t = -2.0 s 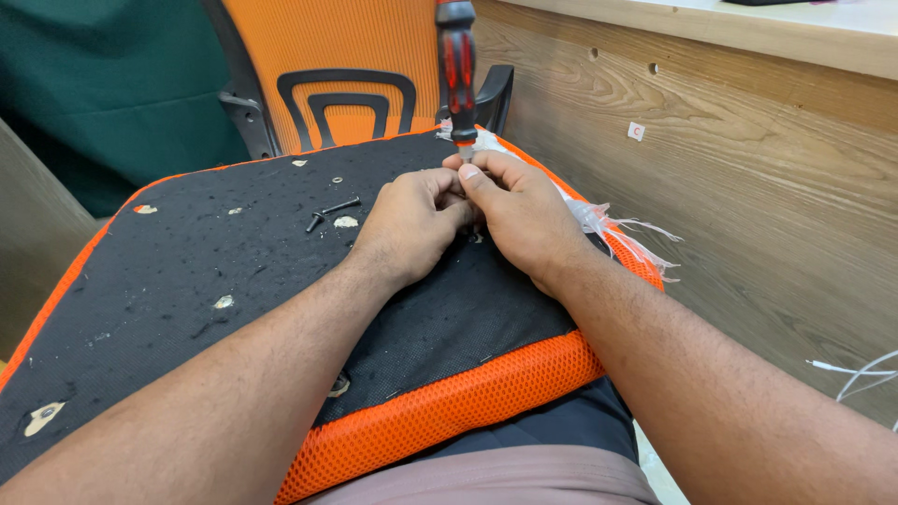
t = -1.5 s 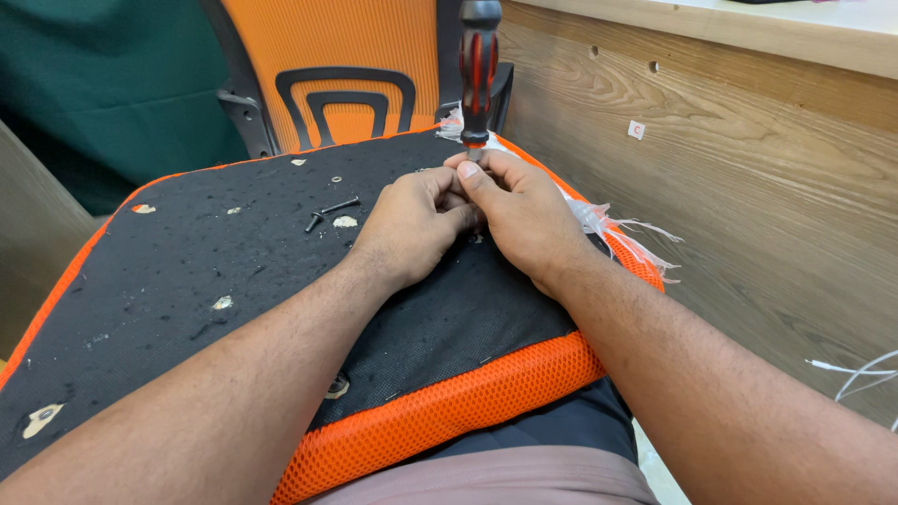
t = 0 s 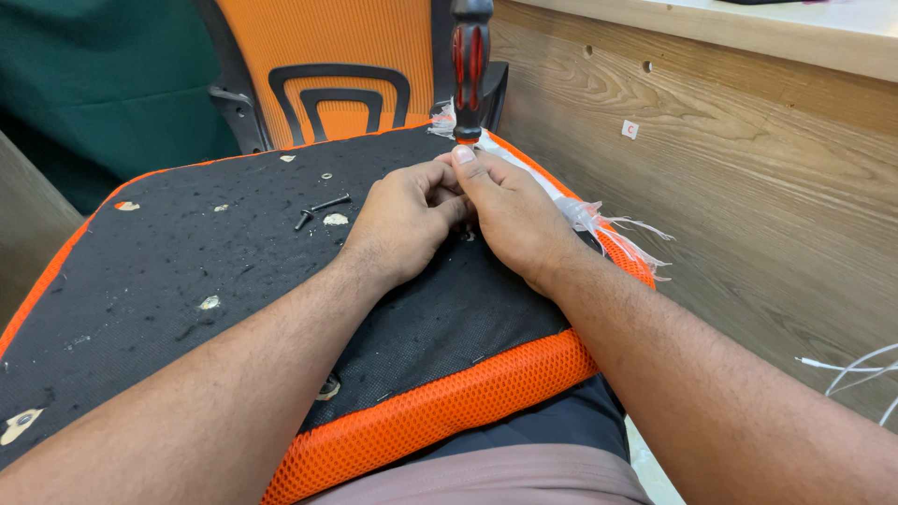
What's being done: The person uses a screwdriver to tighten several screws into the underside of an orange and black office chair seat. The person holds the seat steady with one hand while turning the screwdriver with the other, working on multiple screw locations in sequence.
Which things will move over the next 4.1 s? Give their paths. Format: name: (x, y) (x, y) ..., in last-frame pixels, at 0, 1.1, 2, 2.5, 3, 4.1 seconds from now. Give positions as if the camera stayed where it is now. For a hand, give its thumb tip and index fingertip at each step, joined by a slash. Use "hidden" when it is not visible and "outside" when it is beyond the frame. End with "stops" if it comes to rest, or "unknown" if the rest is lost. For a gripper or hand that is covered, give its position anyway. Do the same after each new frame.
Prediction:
red and black screwdriver: (469, 101) (434, 102) (472, 97) stops
right hand: (462, 152)/(432, 176) (445, 180)/(442, 170) (459, 162)/(441, 162) (461, 162)/(436, 154) (460, 158)/(436, 160) (454, 161)/(437, 164)

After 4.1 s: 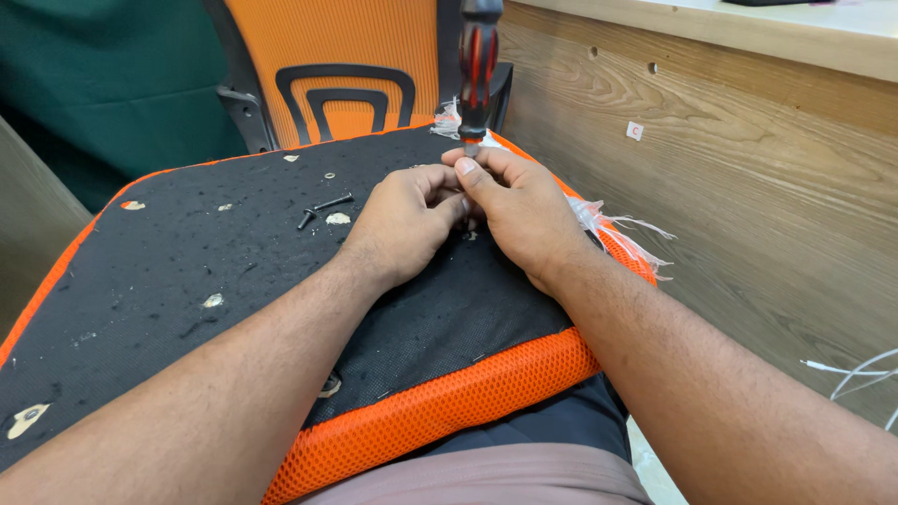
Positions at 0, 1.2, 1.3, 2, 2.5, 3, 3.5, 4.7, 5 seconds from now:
red and black screwdriver: (476, 101) (471, 100) (474, 100) (469, 102) (475, 104) (485, 102) (497, 103) (484, 104) (489, 102)

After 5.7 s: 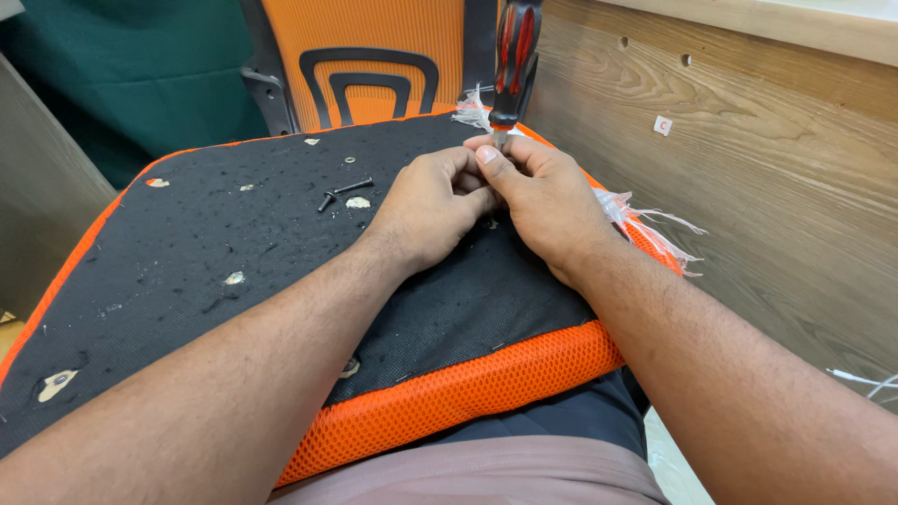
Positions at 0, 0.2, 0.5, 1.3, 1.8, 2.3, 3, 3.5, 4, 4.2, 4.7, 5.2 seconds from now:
red and black screwdriver: (508, 87) (516, 87) (510, 87) (511, 86) (511, 87) (497, 85) (522, 88) (515, 84) (493, 84) (508, 84) (516, 85) (528, 82)
left hand: (500, 195)/(495, 188) (501, 198)/(489, 194) (499, 185)/(499, 180) (497, 196)/(483, 191) (502, 192)/(491, 179) (498, 195)/(484, 181) (503, 221)/(479, 225) (494, 220)/(474, 217) stops
right hand: (485, 150)/(466, 150) (486, 151)/(467, 152) (485, 152)/(465, 151) (483, 151)/(463, 153) (483, 150)/(463, 152) (480, 153)/(461, 151) (490, 164)/(499, 161) (495, 166)/(485, 170) (483, 172)/(482, 173) (479, 171)/(480, 165) (484, 168)/(481, 160) (490, 158)/(486, 155)

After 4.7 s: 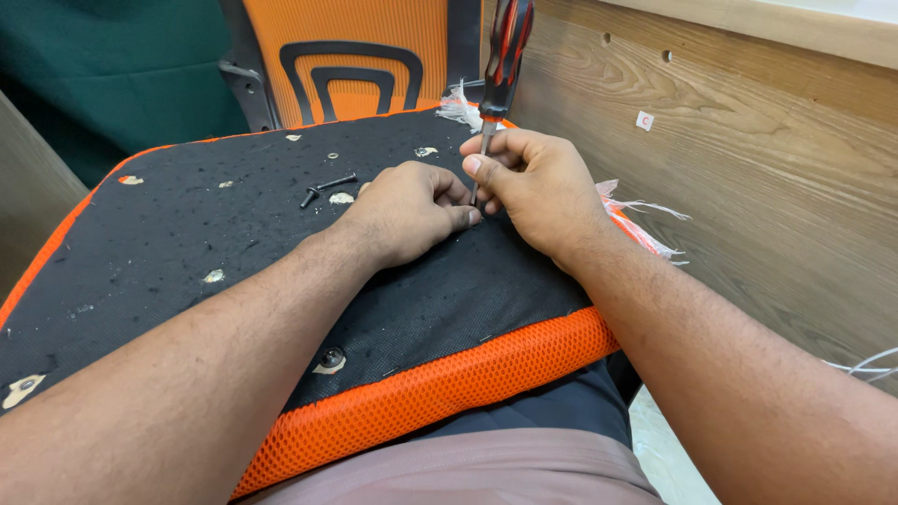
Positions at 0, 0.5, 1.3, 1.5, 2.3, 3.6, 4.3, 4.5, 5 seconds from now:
red and black screwdriver: (500, 80) (512, 77) (514, 88) (511, 84) (483, 82) (476, 78) (490, 76) (496, 84) (490, 84)
left hand: (478, 220)/(459, 215) (479, 221)/(462, 218) (473, 226)/(454, 221) (473, 225)/(452, 223) (475, 221)/(458, 218) (471, 185)/(480, 185) (474, 180)/(483, 173) (479, 191)/(495, 151) (476, 192)/(481, 179)
right hand: (469, 164)/(466, 156) (474, 154)/(471, 151) (475, 152)/(474, 154) (474, 152)/(470, 146) (466, 165)/(469, 152) (465, 148)/(448, 150) (463, 149)/(449, 151) (461, 151)/(453, 168) (462, 156)/(452, 168)

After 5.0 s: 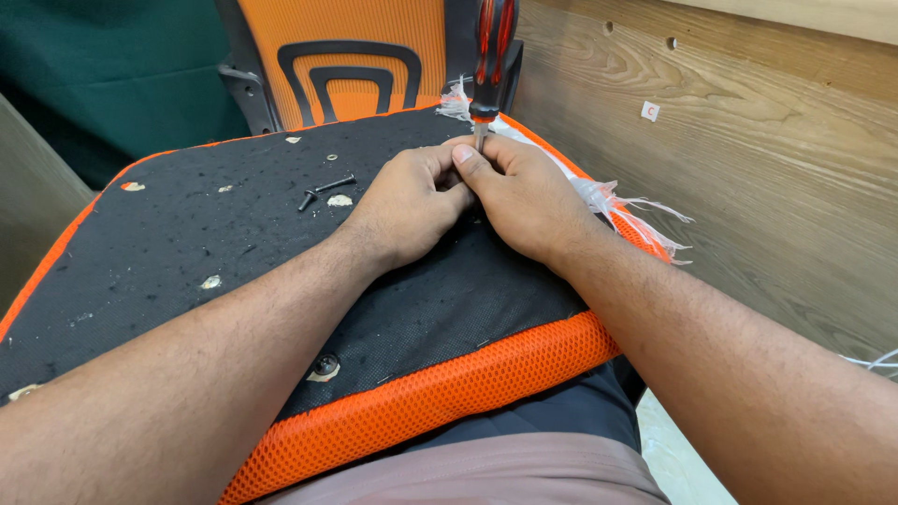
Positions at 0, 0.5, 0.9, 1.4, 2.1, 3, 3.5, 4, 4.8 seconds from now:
red and black screwdriver: (487, 79) (496, 80) (504, 76) (507, 78) (525, 78) (514, 73) (497, 74) (501, 79) (455, 82)
left hand: (474, 188)/(479, 175) (466, 192)/(471, 183) (466, 177)/(475, 177) (466, 179)/(476, 174) (477, 187)/(472, 182) (478, 193)/(476, 176) (471, 200)/(464, 184) (472, 218)/(447, 180) (471, 222)/(448, 180)
right hand: (459, 152)/(449, 164) (460, 148)/(450, 162) (464, 147)/(452, 149) (468, 144)/(452, 160) (475, 140)/(459, 169) (470, 144)/(456, 154) (460, 155)/(451, 152) (459, 169)/(465, 152) (454, 173)/(465, 165)

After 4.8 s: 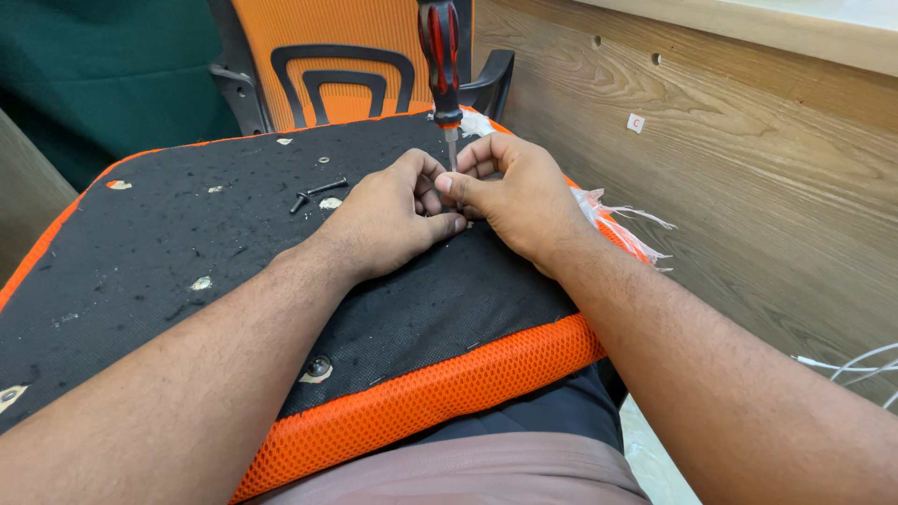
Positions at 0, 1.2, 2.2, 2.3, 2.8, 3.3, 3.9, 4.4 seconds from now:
red and black screwdriver: (445, 91) (453, 87) (447, 89) (431, 93) (486, 72) (496, 76) (472, 84) (483, 85)
left hand: (461, 229)/(438, 187) (461, 222)/(438, 194) (460, 223)/(438, 198) (459, 223)/(435, 200) (459, 224)/(442, 218) (466, 226)/(446, 232) (466, 216)/(453, 215) (469, 202)/(472, 194)
right hand: (444, 181)/(455, 173) (444, 179)/(455, 167) (449, 172)/(439, 172) (450, 181)/(446, 176) (473, 153)/(460, 157) (472, 156)/(463, 160) (453, 165)/(456, 174) (454, 154)/(454, 170)

